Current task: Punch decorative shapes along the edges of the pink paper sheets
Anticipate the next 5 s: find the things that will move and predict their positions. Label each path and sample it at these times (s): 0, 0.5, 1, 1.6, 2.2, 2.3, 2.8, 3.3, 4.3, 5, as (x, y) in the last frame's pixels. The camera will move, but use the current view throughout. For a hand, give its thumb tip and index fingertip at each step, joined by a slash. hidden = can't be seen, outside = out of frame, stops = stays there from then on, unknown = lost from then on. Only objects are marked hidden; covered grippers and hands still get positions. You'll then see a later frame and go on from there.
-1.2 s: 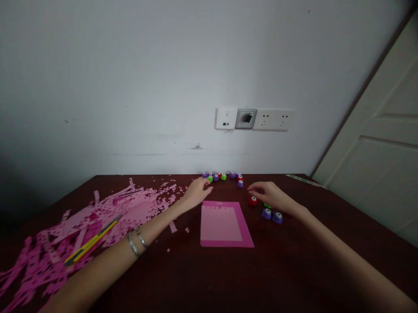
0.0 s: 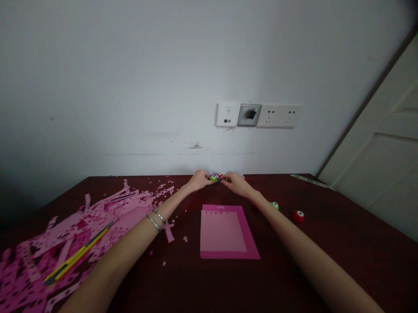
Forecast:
light pink paper sheet: (221, 230) (221, 230) (221, 230) (221, 230) (222, 231) (221, 231) (217, 230) (218, 228) (215, 224) (215, 223)
green craft punch: (214, 179) (224, 192) (224, 204) stops
left hand: (215, 182)/(211, 184) (224, 198)/(223, 197) (223, 207)/(221, 207) (218, 214)/(215, 209) (213, 217)/(212, 212) (212, 216)/(209, 213) (208, 212)/(203, 211) (207, 211)/(202, 211) (206, 208)/(201, 209) (205, 208)/(200, 208)
right hand: (222, 182)/(219, 182) (227, 198)/(223, 195) (229, 205)/(227, 205) (233, 208)/(233, 205) (237, 215)/(238, 214) (237, 214)/(238, 215) (235, 210)/(234, 213) (234, 208)/(233, 212) (233, 206)/(231, 209) (233, 205)/(231, 209)

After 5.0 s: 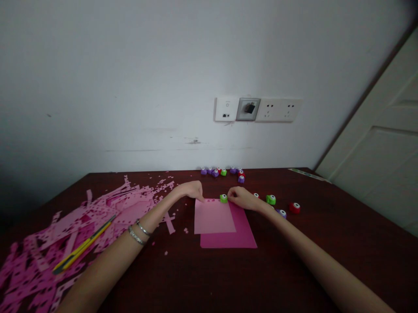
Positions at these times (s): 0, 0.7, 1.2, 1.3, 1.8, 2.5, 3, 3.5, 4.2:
light pink paper sheet: (214, 216) (213, 216) (213, 216) (213, 216) (213, 216) (213, 216) (217, 217) (216, 217) (222, 222)
green craft punch: (223, 198) (223, 198) (223, 199) (223, 199) (224, 199) (223, 199) (223, 198) (226, 196) (265, 212)
left hand: (204, 201)/(200, 202) (211, 188)/(201, 192) (230, 193)/(217, 198) (231, 195)/(217, 199) (231, 197)/(217, 200) (230, 194)/(216, 199) (222, 224)/(222, 212) (222, 242)/(222, 219) (229, 251)/(229, 225)
right hand: (232, 198)/(229, 202) (229, 191)/(234, 195) (220, 196)/(233, 203) (221, 198)/(232, 204) (221, 199)/(232, 203) (220, 198)/(232, 201) (228, 200)/(227, 194) (227, 200)/(225, 197) (268, 217)/(266, 211)

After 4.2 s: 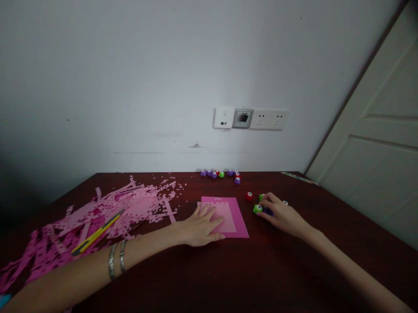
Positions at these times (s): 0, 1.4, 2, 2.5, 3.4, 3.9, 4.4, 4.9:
purple craft punch: (237, 181) (237, 181) (238, 179) (230, 179) (218, 197) stops
left hand: (224, 237)/(225, 218) (227, 184)/(227, 181) (236, 183)/(237, 181) (230, 183)/(229, 180) (217, 201)/(215, 195) (204, 210)/(204, 204) (206, 201)/(203, 202) (204, 214)/(202, 215)
right hand: (260, 212)/(259, 208) (242, 179)/(242, 179) (239, 182)/(240, 182) (233, 182)/(233, 181) (224, 198)/(223, 194) (234, 204)/(235, 206) (231, 199)/(231, 199) (231, 197)/(230, 200)

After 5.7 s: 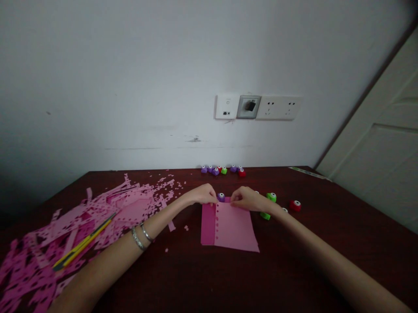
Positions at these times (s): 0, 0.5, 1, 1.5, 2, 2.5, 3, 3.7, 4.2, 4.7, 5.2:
left hand: (218, 203)/(216, 207) (217, 203)/(215, 205) (217, 201)/(215, 204) (214, 191)/(221, 191) (215, 193)/(222, 194) (212, 193)/(221, 195) (218, 178)/(216, 186) (227, 194)/(215, 199) (227, 197)/(215, 200) (225, 197)/(218, 198) (229, 242)/(227, 219)
right hand: (234, 203)/(232, 207) (234, 201)/(231, 204) (234, 198)/(232, 203) (233, 198)/(231, 202) (233, 197)/(230, 201) (233, 197)/(231, 199) (219, 190)/(232, 200) unknown

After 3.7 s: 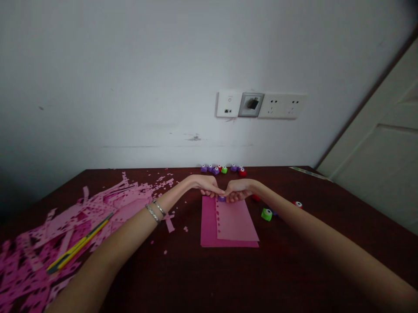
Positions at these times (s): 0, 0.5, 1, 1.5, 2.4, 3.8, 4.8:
purple craft punch: (221, 198) (222, 198) (222, 198) (222, 198) (249, 182) (288, 192) (288, 192)
left hand: (227, 194)/(215, 199) (228, 197)/(216, 200) (225, 198)/(219, 198) (230, 244)/(227, 220) (222, 244)/(220, 219) (212, 177)/(212, 178) (218, 173)/(213, 176)

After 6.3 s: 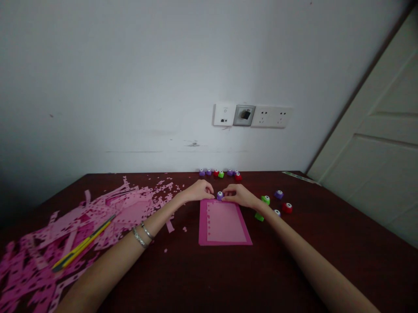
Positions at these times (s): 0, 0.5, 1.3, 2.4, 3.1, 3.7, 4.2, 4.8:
left hand: (214, 199)/(214, 197) (210, 210)/(209, 206) (210, 209)/(208, 209) (210, 206)/(209, 211) (210, 204)/(207, 209) stops
right hand: (223, 198)/(222, 196) (222, 200)/(219, 197) (228, 203)/(227, 203) (232, 203)/(230, 206) (231, 202)/(229, 205) (229, 201)/(229, 204) stops

